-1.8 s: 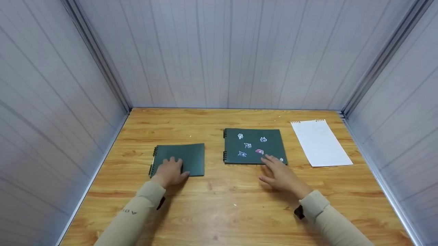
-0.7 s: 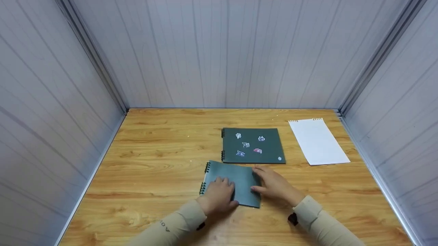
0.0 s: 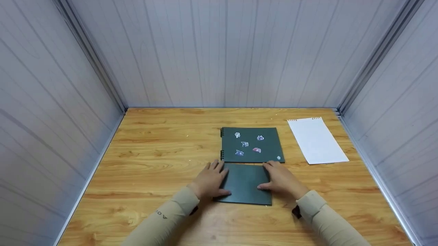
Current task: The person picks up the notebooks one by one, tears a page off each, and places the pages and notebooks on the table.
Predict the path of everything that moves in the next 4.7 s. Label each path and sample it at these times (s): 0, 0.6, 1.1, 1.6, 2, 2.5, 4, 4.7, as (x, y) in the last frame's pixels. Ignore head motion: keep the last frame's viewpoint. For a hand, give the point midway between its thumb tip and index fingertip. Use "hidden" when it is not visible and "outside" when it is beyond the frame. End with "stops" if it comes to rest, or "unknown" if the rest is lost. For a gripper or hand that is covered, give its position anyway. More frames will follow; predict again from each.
plain dark green spiral notebook: (244, 184) (243, 184) (244, 184) (246, 182) (244, 180) (243, 179) (219, 181) (222, 183)
right hand: (258, 174) (257, 173) (263, 169) (265, 167) (263, 162) (262, 155) (251, 183) (256, 182)

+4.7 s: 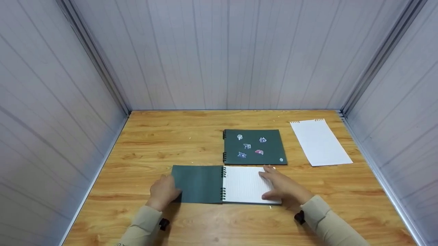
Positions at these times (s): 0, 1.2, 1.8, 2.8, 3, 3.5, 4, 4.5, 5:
right hand: (258, 184) (260, 178) (259, 180) (267, 171) (270, 168) (269, 176) (269, 183) stops

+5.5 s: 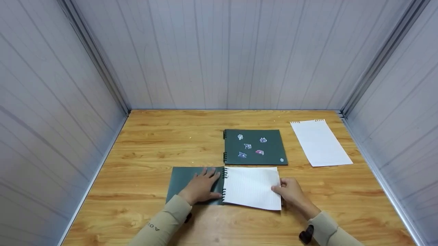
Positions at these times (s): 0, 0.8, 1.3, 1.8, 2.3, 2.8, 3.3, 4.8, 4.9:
small white lined page: (253, 187) (252, 189) (255, 191) (266, 190) (313, 190) (317, 190) stops
right hand: (270, 186) (271, 189) (274, 191) (285, 191) (329, 186) (336, 186) (336, 187) (267, 188) (266, 188)

